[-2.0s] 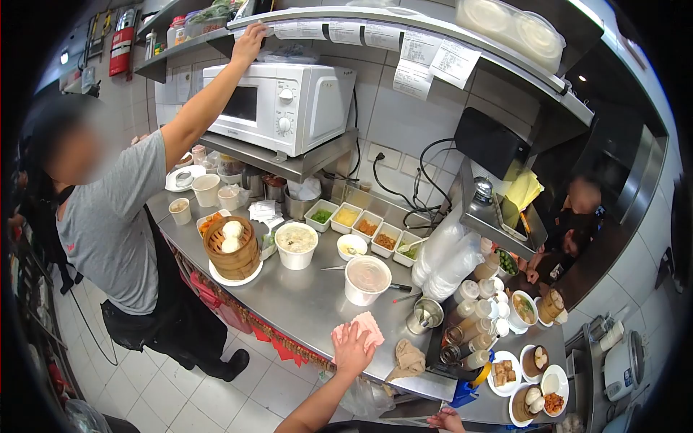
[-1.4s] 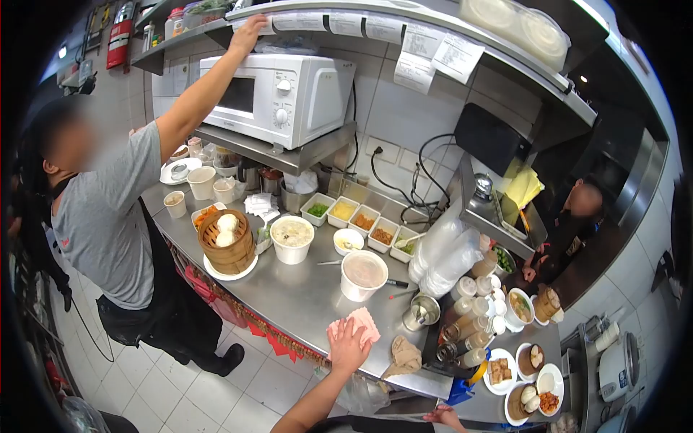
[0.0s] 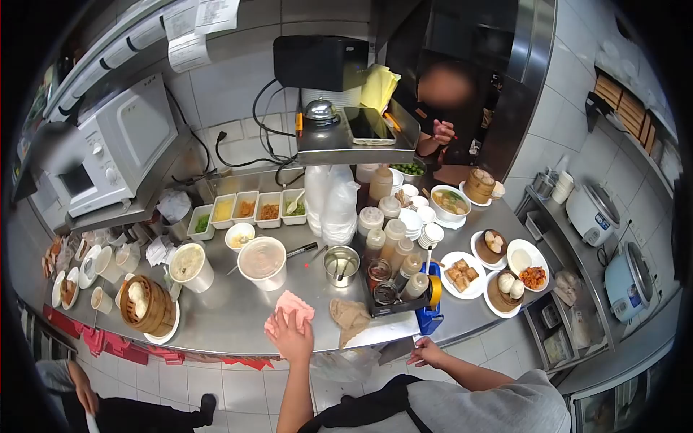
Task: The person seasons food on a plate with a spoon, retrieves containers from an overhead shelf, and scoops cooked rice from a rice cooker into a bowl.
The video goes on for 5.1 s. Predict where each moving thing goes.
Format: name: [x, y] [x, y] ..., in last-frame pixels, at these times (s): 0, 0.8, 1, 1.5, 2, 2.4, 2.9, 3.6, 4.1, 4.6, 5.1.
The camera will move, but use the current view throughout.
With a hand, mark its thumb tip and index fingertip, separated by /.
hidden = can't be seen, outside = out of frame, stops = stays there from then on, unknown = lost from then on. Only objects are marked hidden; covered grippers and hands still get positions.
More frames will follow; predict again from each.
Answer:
left hand: [305, 322]/[294, 312] [272, 307]/[252, 291] [216, 282]/[196, 261] [118, 217]/[113, 188] [120, 197]/[119, 160] [69, 131]/[73, 99] unknown
right hand: [412, 352]/[416, 344] [473, 279]/[447, 282] [435, 274]/[402, 272] [294, 310]/[272, 300] [304, 302]/[282, 292] [198, 281]/[195, 270] [54, 109]/[57, 105] unknown

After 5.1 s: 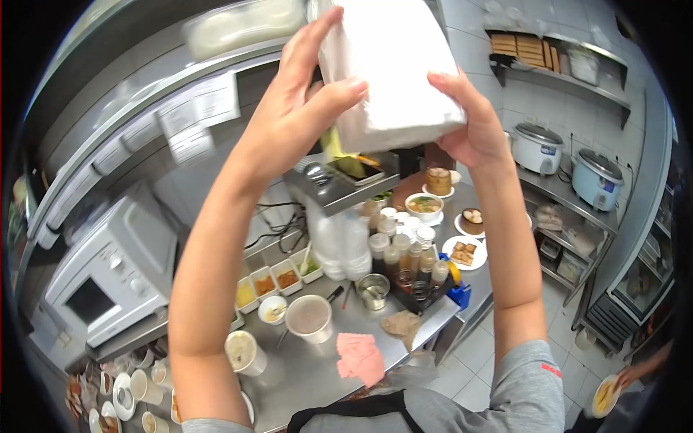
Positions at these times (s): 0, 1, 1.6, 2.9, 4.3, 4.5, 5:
pink cleaning cloth: [360, 358] [360, 358] [360, 358] [359, 350] [362, 334] stops
plastic-wrapped pack of white napkins: [388, 70] [406, 180] [391, 165] hidden hidden hidden hidden
white ceramic bowl: [426, 235] [426, 235] [426, 235] [426, 235] [426, 235] [404, 232] [465, 185]
left hand: [343, 85]/[320, 11] [248, 34]/[229, 17] [265, 32]/[246, 13] [361, 288]/[342, 249] [423, 226]/[416, 224] [409, 237]/[401, 240] [456, 178]/[452, 183]
right hand: [439, 75]/[416, 57] [413, 180]/[415, 179] [400, 164]/[401, 169] [358, 360]/[350, 351] [540, 240]/[533, 238] [540, 228]/[533, 227] [546, 192]/[538, 187]

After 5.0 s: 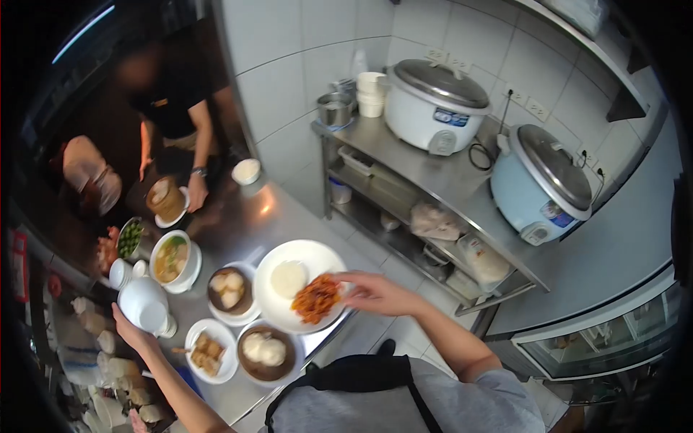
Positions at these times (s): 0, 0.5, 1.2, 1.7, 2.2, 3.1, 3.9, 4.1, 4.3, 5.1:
white ceramic bowl: [142, 304] [362, 219] [333, 184] [349, 174] [408, 161] [446, 143] [430, 65] [432, 64] [427, 65] [432, 117]
steel rice cooker lid: [441, 83] [441, 83] [441, 83] [441, 83] [462, 57] [551, 146] [534, 107] [534, 107] hidden hidden
translucent rice paddle: hidden hidden [328, 107] [393, 66] [464, 33] hidden [464, 94] [458, 96] hidden hidden
left hand: [117, 305]/[129, 297] [322, 227]/[354, 214] [308, 187]/[332, 176] [320, 168]/[346, 162] [377, 158]/[400, 157] [417, 134]/[437, 138] [408, 56]/[425, 61] [412, 55]/[428, 60] [410, 60]/[423, 64] [421, 104]/[434, 111]
right hand: [350, 304]/[335, 280] [387, 230]/[373, 223] [333, 108]/[336, 107] [408, 54]/[410, 52] [475, 44]/[477, 42] [558, 132]/[562, 134] [473, 95]/[474, 97] [470, 99]/[471, 100] [469, 99]/[469, 101] [461, 99]/[464, 100]

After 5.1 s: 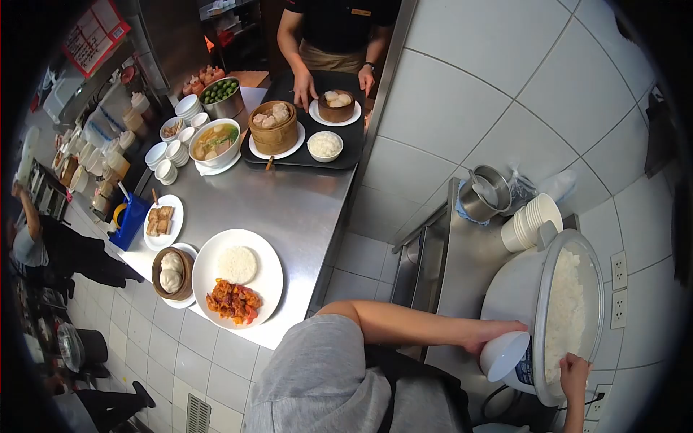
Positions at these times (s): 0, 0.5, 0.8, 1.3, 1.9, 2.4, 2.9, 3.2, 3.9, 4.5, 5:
white ceramic bowl: [506, 356] [511, 360] [505, 357] [372, 344] [294, 306] [262, 276] [259, 273] [260, 279] [269, 283] [314, 347] [170, 303]
small white bowl of rice: [325, 146] [325, 146] [325, 146] [325, 146] [322, 146] [309, 146] stops
left hand: [527, 326]/[526, 345] [533, 330]/[533, 350] [526, 329]/[527, 347] [368, 313]/[391, 322] [279, 271]/[314, 272] [244, 246]/[281, 250] [239, 245]/[276, 249] [241, 249]/[277, 252] [250, 251]/[287, 250] [289, 315]/[323, 315] [153, 308]/[165, 292]
right hand: [565, 363]/[565, 367] [565, 361]/[565, 354] [565, 360]/[560, 363] [558, 301]/[555, 283] [312, 166]/[330, 129] [302, 161]/[314, 121] [266, 140]/[271, 114] [284, 143]/[301, 121] [323, 129]/[308, 112] [540, 219]/[532, 194] [609, 289]/[600, 260]

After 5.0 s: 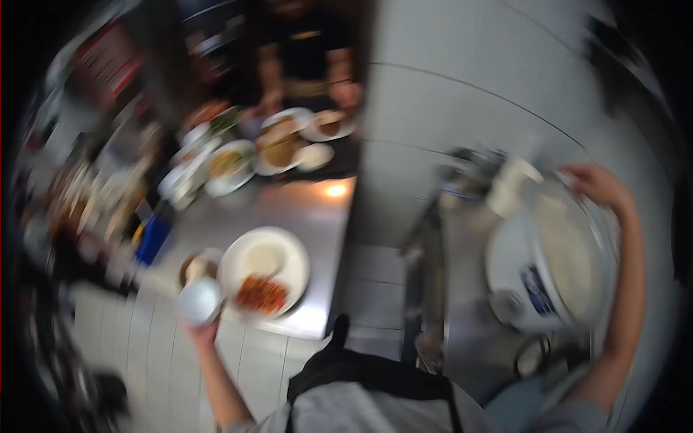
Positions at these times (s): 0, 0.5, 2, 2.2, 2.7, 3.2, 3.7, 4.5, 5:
white ceramic bowl: [200, 301] [254, 262] [585, 218] [583, 209] [578, 205] [579, 204] [593, 224] [595, 213] [590, 204]
translucent rice paddle: hidden [570, 295] [582, 251] [560, 264] [543, 258] [575, 246] [577, 227] [596, 232] [575, 205]
left hand: [183, 306]/[195, 291] [239, 257]/[257, 243] [577, 192]/[587, 209] [573, 182]/[584, 201] [568, 180]/[579, 199] [570, 177]/[579, 198] [584, 196]/[592, 214] [581, 179]/[596, 199] [572, 176]/[583, 179]
right hand: [578, 191]/[562, 173] [574, 277]/[575, 279] [604, 268]/[603, 262] [578, 268]/[576, 271] [562, 265]/[560, 268] [591, 259]/[587, 261] [597, 263]/[600, 240] [614, 256]/[614, 241] [593, 246]/[599, 227]

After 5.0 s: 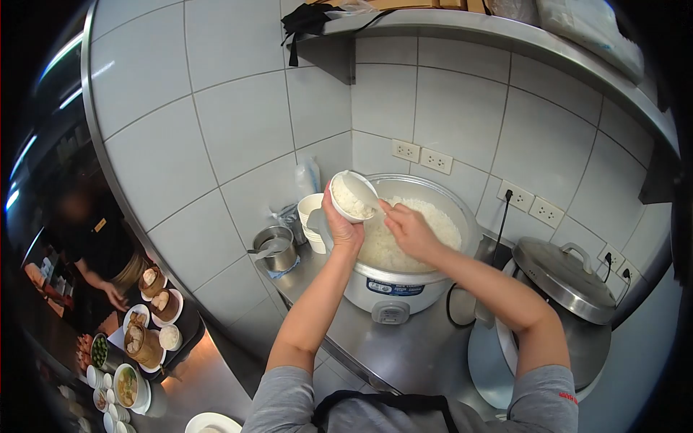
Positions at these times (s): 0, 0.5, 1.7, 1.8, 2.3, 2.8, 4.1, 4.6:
white ceramic bowl: [353, 196] [319, 199] [86, 303] [83, 304] [86, 298] [133, 247] stops
steel rice cooker lid: [565, 277] [565, 277] [565, 277] [565, 277] [565, 277] [565, 277] [407, 219] [389, 197]
translucent rice paddle: [364, 192] [356, 179] hidden hidden hidden [399, 260] [280, 243] hidden
left hand: [324, 190]/[340, 177] [289, 196]/[310, 181] [119, 297]/[128, 279] [117, 300]/[126, 282] [114, 304]/[117, 290] [120, 263]/[129, 262] [265, 244]/[264, 240] [278, 266]/[264, 244]
right hand: [389, 219]/[382, 199] [370, 208]/[362, 196] [396, 240]/[401, 242] [390, 243]/[394, 243] [362, 247]/[367, 228] [552, 235]/[567, 236] [418, 184]/[417, 171] [411, 181]/[412, 173]

